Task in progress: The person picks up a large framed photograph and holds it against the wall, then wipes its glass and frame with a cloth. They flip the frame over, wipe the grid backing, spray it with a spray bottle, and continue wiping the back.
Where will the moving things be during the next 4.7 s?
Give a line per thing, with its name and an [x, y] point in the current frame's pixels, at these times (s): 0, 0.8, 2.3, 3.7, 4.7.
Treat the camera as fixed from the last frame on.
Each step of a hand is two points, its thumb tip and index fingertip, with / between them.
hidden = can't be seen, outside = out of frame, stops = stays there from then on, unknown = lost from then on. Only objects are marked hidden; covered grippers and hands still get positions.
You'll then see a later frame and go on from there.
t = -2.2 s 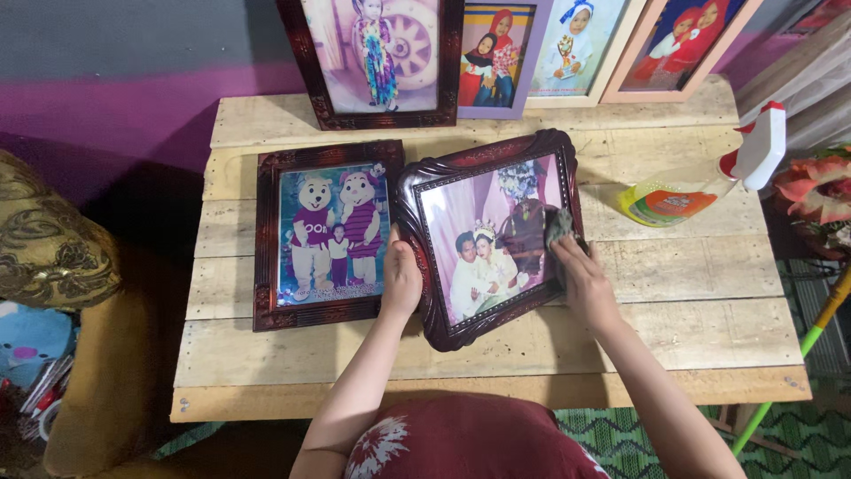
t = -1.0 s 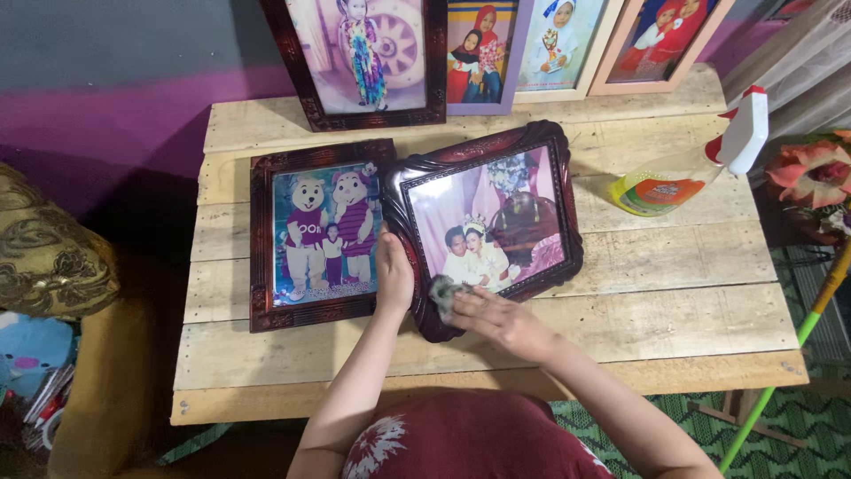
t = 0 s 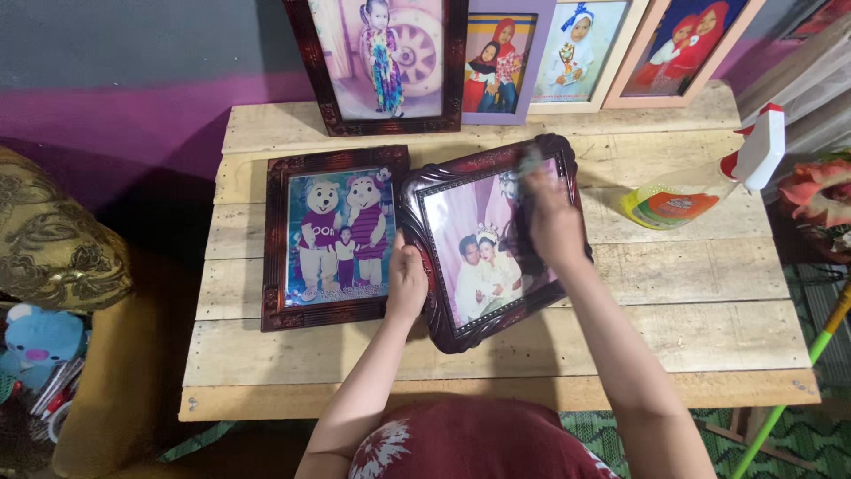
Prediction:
grey-green cloth: [529, 169] [557, 134] [554, 268] [556, 214] [453, 197]
right hand: [543, 200]/[527, 179] [568, 170]/[558, 135] [575, 302]/[553, 280] [558, 256]/[541, 223] [474, 247]/[453, 222]

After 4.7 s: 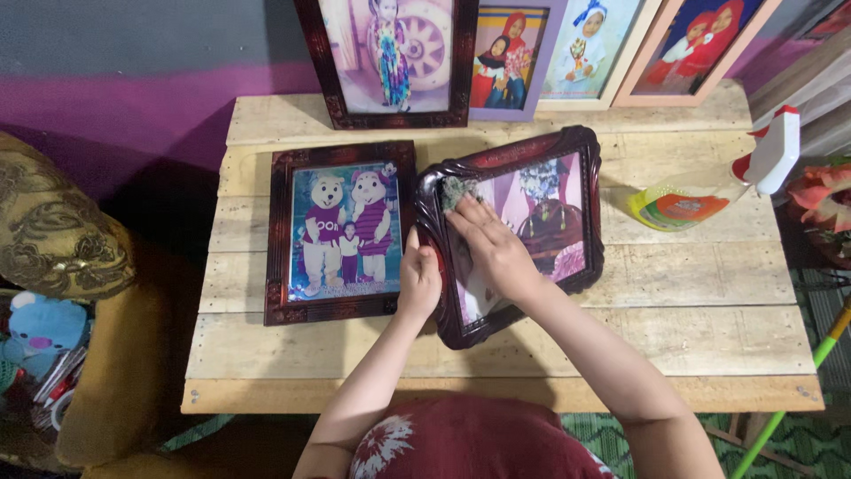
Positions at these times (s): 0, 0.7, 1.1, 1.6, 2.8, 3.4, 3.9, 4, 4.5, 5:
grey-green cloth: [457, 194] [453, 231] [547, 199] [571, 198] [570, 206] [566, 197] [577, 203] [569, 210] [573, 222] [532, 250]
left hand: [427, 248]/[419, 221] [423, 246]/[414, 222] [418, 243]/[409, 217] [424, 244]/[412, 222] [422, 242]/[412, 222] [423, 241]/[413, 219] [423, 242]/[415, 221] [422, 241]/[413, 219] [421, 242]/[410, 222] [436, 229]/[429, 211]
right hand: [477, 245]/[457, 220] [482, 269]/[463, 253] [542, 242]/[531, 208] [563, 241]/[556, 209] [559, 242]/[551, 216] [554, 238]/[550, 204] [566, 245]/[555, 219] [560, 251]/[553, 224] [573, 264]/[563, 240] [547, 254]/[533, 233]

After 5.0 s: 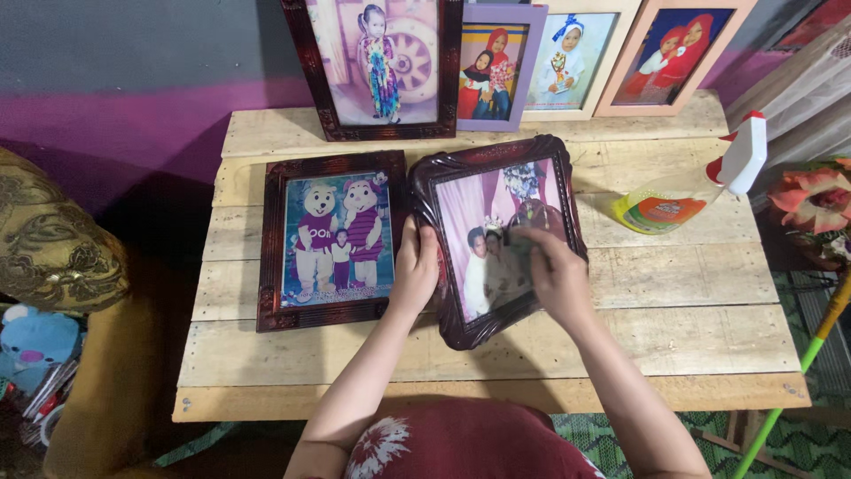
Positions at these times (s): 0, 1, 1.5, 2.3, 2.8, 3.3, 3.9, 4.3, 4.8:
ornate dark framed wedding photo: [499, 237] [543, 216] [550, 221] [519, 231] [505, 231] [516, 233] [512, 232] [507, 230] [505, 229]
grey-green cloth: [521, 247] [573, 212] hidden hidden [617, 174] [455, 173] [506, 166] [615, 146] [599, 239]
left hand: [428, 230]/[421, 213] [447, 201]/[456, 173] [415, 230]/[429, 234] [404, 221]/[414, 218] [415, 224]/[416, 226] [424, 224]/[418, 219] [420, 228]/[415, 224] [418, 229]/[412, 225] [413, 223]/[409, 222]
right hand: [536, 251]/[521, 232] [551, 222]/[557, 218] [655, 209]/[615, 205] [636, 230]/[629, 236] [641, 179]/[656, 143] [468, 201]/[459, 184] [518, 209]/[500, 182] [607, 183]/[598, 154] [587, 274]/[594, 235]

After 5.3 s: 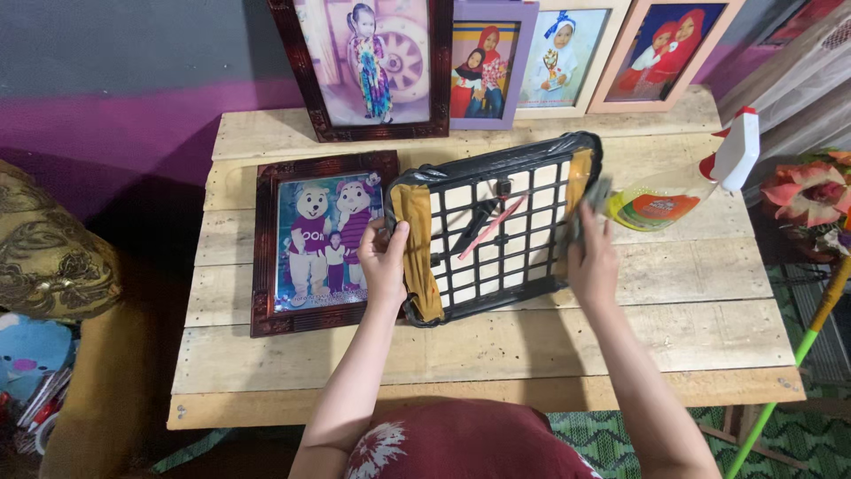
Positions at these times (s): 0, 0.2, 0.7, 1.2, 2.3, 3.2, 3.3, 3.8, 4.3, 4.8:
ornate dark framed wedding photo: [492, 229] [488, 227] [483, 228] [488, 227] [497, 222] [490, 217] [489, 222] [486, 214] [483, 211] [474, 205]
grey-green cloth: [589, 208] [578, 241] [556, 215] [516, 190] [586, 155] [415, 230] [414, 231] [425, 282] [427, 302] [513, 270]
left hand: [402, 224]/[397, 223] [397, 223]/[393, 222] [400, 223]/[397, 224] [406, 222]/[403, 225] [411, 226]/[407, 225] [391, 217]/[402, 213] [392, 217]/[401, 213] [386, 213]/[395, 212] [387, 211]/[397, 211] [377, 210]/[390, 210]
right hand: [579, 245]/[588, 202] [571, 271]/[578, 231] [550, 255]/[544, 218] [519, 231]/[510, 193] [568, 192]/[570, 156] [432, 266]/[412, 251] [440, 261]/[417, 240] [450, 304]/[423, 295] [464, 325]/[436, 316] [517, 297]/[500, 285]

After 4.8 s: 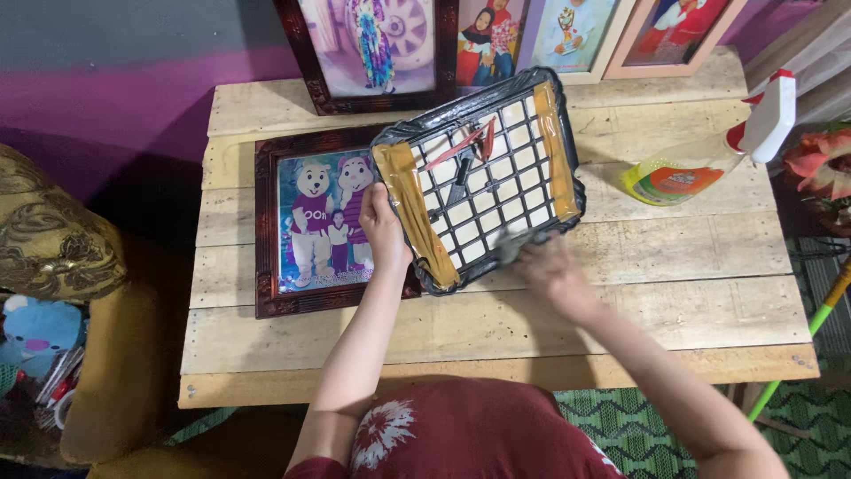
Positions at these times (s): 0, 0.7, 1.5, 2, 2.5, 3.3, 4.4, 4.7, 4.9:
ornate dark framed wedding photo: [479, 178] [480, 179] [474, 176] [473, 177] [475, 175] [472, 181] [470, 182] [469, 191] [468, 193]
grey-green cloth: [519, 246] [553, 225] [598, 199] [650, 178] [604, 195] [526, 177] [559, 201] [612, 226] [612, 226]
left hand: [378, 185]/[392, 185] [380, 193]/[395, 195] [377, 199]/[387, 193] [371, 199]/[381, 190] [374, 196]/[383, 186] [374, 201]/[381, 191] [372, 201]/[379, 193] stops
right hand: [523, 273]/[504, 261] [546, 258]/[531, 244] [591, 220]/[597, 190] [640, 205]/[643, 180] [592, 228]/[578, 209] [521, 223]/[509, 204] [568, 228]/[555, 212] [706, 175]/[730, 165] [721, 139]/[777, 111]

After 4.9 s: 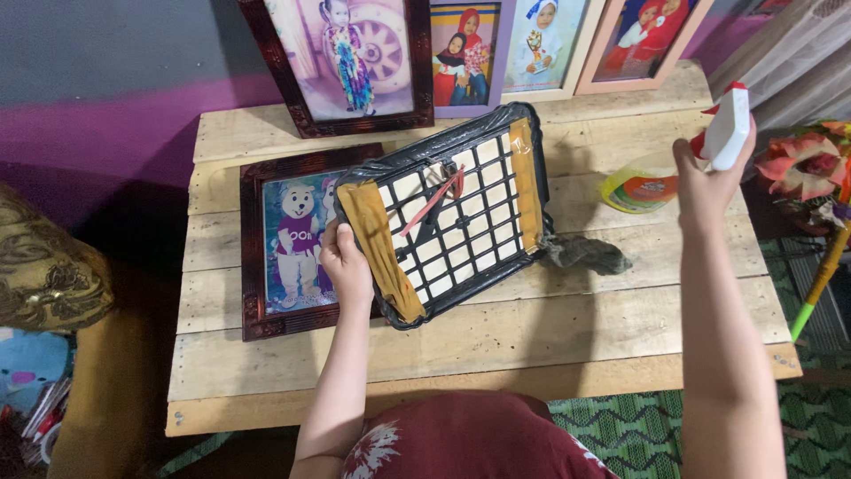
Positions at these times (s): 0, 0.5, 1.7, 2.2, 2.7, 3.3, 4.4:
grey-green cloth: [589, 254] [589, 254] [589, 254] [589, 254] [589, 254] [589, 254] [429, 228]
spray bottle of yellow cleaner: [669, 174] [642, 200] [580, 300] [618, 293] [640, 267] [668, 188] [654, 184]
right hand: [683, 154]/[732, 127] [616, 186]/[606, 156] [541, 299]/[520, 281] [579, 288]/[555, 262] [603, 253]/[591, 233] [681, 159]/[704, 134] [469, 241]/[459, 236]

